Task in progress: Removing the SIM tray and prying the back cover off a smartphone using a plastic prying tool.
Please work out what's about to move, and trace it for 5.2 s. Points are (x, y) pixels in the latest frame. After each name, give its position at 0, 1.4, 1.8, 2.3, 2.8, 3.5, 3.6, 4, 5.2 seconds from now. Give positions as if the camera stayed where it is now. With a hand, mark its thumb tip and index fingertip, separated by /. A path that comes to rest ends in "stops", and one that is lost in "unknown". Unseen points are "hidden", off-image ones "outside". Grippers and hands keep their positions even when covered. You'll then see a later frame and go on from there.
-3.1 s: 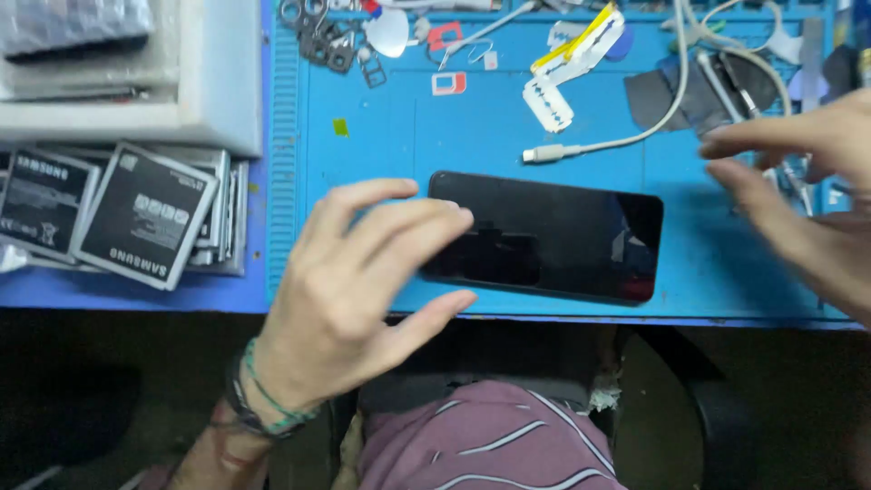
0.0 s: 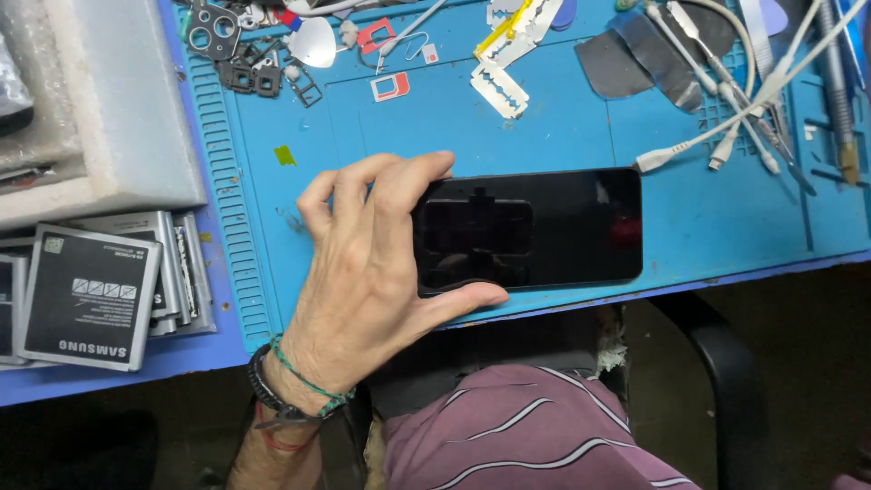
dark blue smartphone: (528, 231) (517, 251) (487, 268) (445, 308) (451, 293) (404, 282) (404, 283) (390, 280) (447, 283)
wire SIM ejector pin: (415, 44) (415, 44) (415, 44) (443, 52) (468, 60) (450, 220) (451, 219) (447, 230) (361, 61)
left hand: (515, 296)/(439, 165) (496, 306)/(472, 212) (431, 279)/(396, 242) (428, 312)/(399, 286) (438, 294)/(389, 283) (425, 293)/(369, 270) (424, 291)/(371, 268) (422, 291)/(369, 268) (430, 296)/(369, 277)
right hand: (784, 83)/(762, 45) (602, 276)/(593, 248) (472, 7)/outside unknown

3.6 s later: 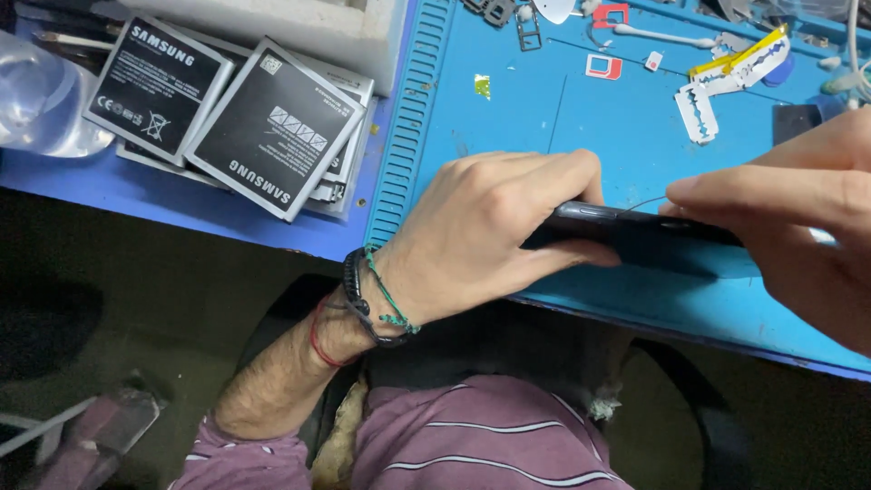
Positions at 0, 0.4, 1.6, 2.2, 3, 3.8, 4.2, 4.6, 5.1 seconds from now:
dark blue smartphone: (660, 231) (643, 226) (714, 243) (676, 229) (766, 231) (725, 245) (707, 249) (721, 249) (729, 251)
wire SIM ejector pin: (651, 201) (639, 211) (599, 29) (603, 59) stops
SIM tray: hidden hidden (591, 219) hidden hidden hidden hidden hidden (718, 150)
left hand: (617, 254)/(579, 213) (617, 254)/(578, 212) (629, 260)/(577, 220) (637, 242)/(605, 166) (826, 188)/(787, 210) (737, 149)/(722, 162) (687, 150)/(674, 163) (753, 106)/(697, 147) (753, 113)/(694, 154)
right hand: (719, 207)/(680, 175) (711, 229)/(659, 191) outside/(622, 17) (702, 275)/(709, 227) (772, 223)/(760, 144) (748, 234)/(779, 171) (738, 229)/(761, 169) (753, 231)/(770, 167) (776, 228)/(774, 160)

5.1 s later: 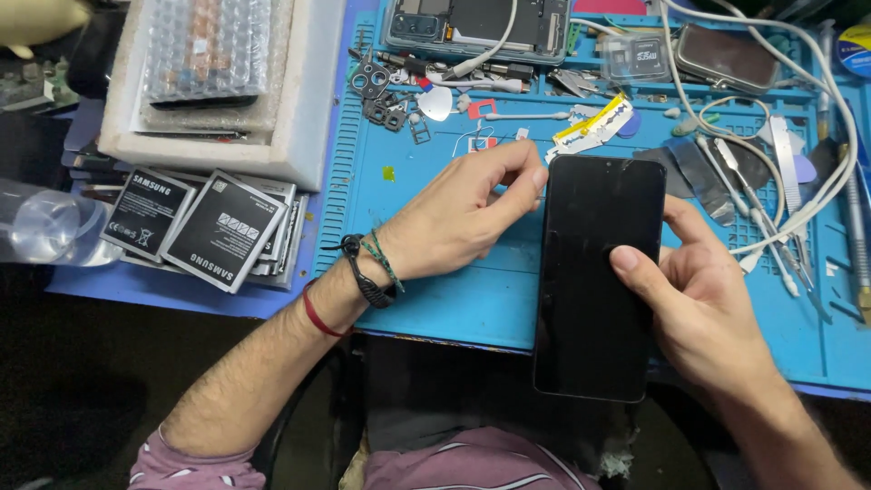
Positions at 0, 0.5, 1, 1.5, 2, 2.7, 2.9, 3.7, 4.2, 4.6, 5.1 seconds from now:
dark blue smartphone: (599, 278) (632, 265) (625, 268) (626, 268) (636, 249) (562, 243) (564, 244) (568, 252) (603, 251) (551, 197) (545, 260)
SIM tray: (542, 199) (531, 171) (423, 173) (439, 166) (436, 175) stops
left hand: (544, 171)/(526, 205) (512, 160)/(496, 189) (394, 161)/(374, 196) (423, 171)/(402, 196) (536, 311)/(536, 256) (443, 230)/(446, 217) (445, 233)/(448, 220) (487, 339)/(491, 329) (627, 403)/(643, 384) (511, 261)/(475, 217) (491, 260)/(464, 245)
right hand: (619, 253)/(621, 198) (656, 240)/(664, 192) (646, 246)/(656, 191) (647, 245)/(657, 189) (668, 247)/(693, 184) (628, 252)/(622, 235) (625, 247)/(625, 237) (635, 269)/(662, 191) (640, 262)/(649, 191) (601, 217)/(605, 170) (623, 248)/(624, 233)

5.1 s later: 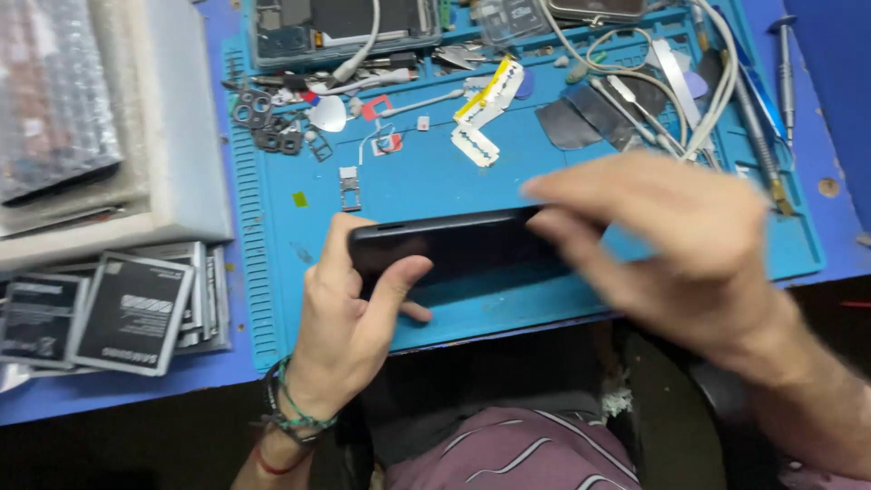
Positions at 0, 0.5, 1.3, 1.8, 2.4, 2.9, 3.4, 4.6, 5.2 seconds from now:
dark blue smartphone: (470, 245) (487, 254) (507, 262) (504, 259) (508, 257) (439, 242) (362, 210) (377, 110) (341, 133)
razor blade with yellow tape: (490, 91) (490, 91) (484, 103) (549, 108) hidden hidden (538, 90) stops
thin prying blade with yellow tape: hidden hidden hidden (487, 103) (486, 103) (550, 120) (531, 139) (504, 112) (501, 104)
left hand: (421, 259)/(392, 251) (433, 284)/(404, 263) (456, 307)/(420, 266) (456, 304)/(421, 263) (458, 300)/(426, 256) (396, 254)/(368, 242) (331, 135)/(344, 92) (294, 20)/outside (226, 39)/(349, 2)
right hand: (535, 214)/(532, 199) (744, 70)/(726, 63) (522, 91)/(502, 59) (564, 99)/(543, 83) (503, 116)/(484, 86) (536, 136)/(531, 105) (510, 145)/(516, 130) (466, 108)/(469, 106) (473, 65)/(479, 71)

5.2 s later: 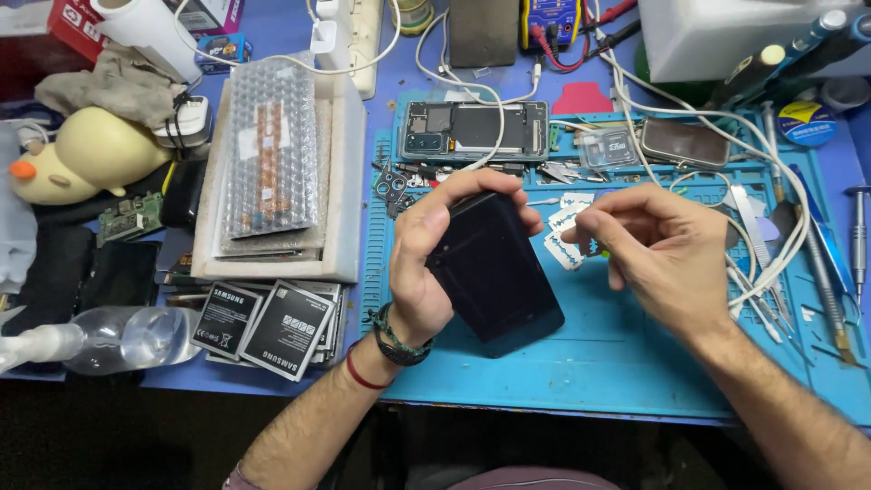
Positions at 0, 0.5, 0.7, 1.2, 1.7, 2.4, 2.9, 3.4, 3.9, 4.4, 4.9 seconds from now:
thin prying blade with yellow tape: (596, 238) (602, 236) (604, 250) (556, 211) (582, 208) (555, 216) (551, 217) (549, 230) (559, 260) (575, 291) (562, 236)
left hand: (444, 214)/(514, 185) (438, 223)/(498, 192) (425, 232)/(491, 190) (441, 235)/(498, 189) (446, 250)/(494, 204) (447, 246)/(490, 200) (446, 247)/(489, 204) (444, 248)/(484, 204) (438, 248)/(492, 203) stops
right hand: (582, 214)/(585, 217) (587, 233)/(589, 229) (602, 236)/(609, 239) (543, 215)/(568, 206) (573, 211)/(569, 207) (559, 220)/(563, 206) (549, 221)/(557, 203) (550, 228)/(551, 220) (561, 253)/(565, 245) (583, 284)/(578, 281) (557, 231)/(564, 236)

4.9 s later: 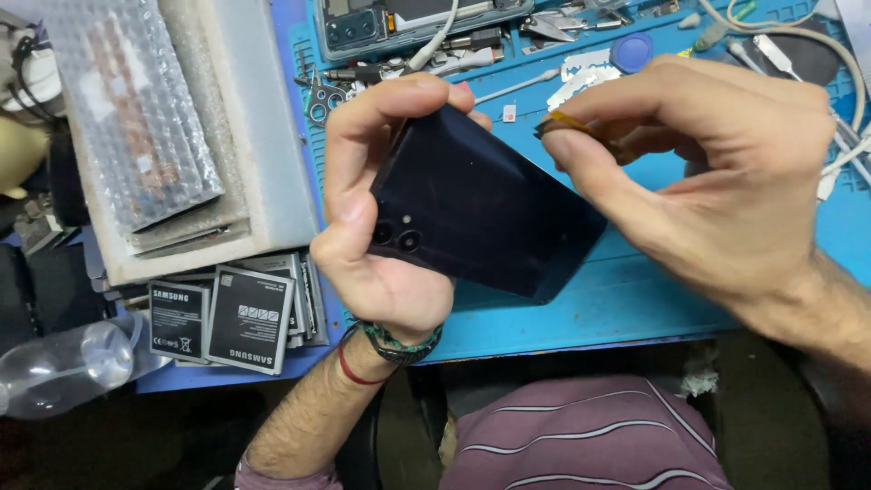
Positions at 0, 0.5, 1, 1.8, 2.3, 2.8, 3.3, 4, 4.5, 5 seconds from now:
dark blue smartphone: (483, 207) (466, 216) (460, 218) (468, 209) (482, 209) (488, 211) (462, 219) (448, 230) (449, 237) (453, 229)
thin prying blade with yellow tape: (563, 125) (509, 114) (504, 112) (548, 164) (593, 191) (558, 114) (509, 116) (521, 148) (504, 126) (515, 136)
left hand: (358, 206)/(422, 105) (358, 219)/(402, 99) (361, 222)/(416, 115) (363, 212)/(406, 114) (359, 208)/(427, 104) (363, 206)/(405, 53) (352, 220)/(426, 83) (343, 228)/(437, 110) (351, 232)/(443, 113) (365, 233)/(429, 91)
right hand: (554, 121)/(565, 126) (514, 95)/(528, 111) (508, 90)/(518, 108) (556, 151)/(548, 154) (598, 192)/(596, 185) (559, 99)/(563, 117) (518, 98)/(527, 115) (523, 137)/(523, 138) (486, 97)/(493, 113) (501, 112)/(508, 123)

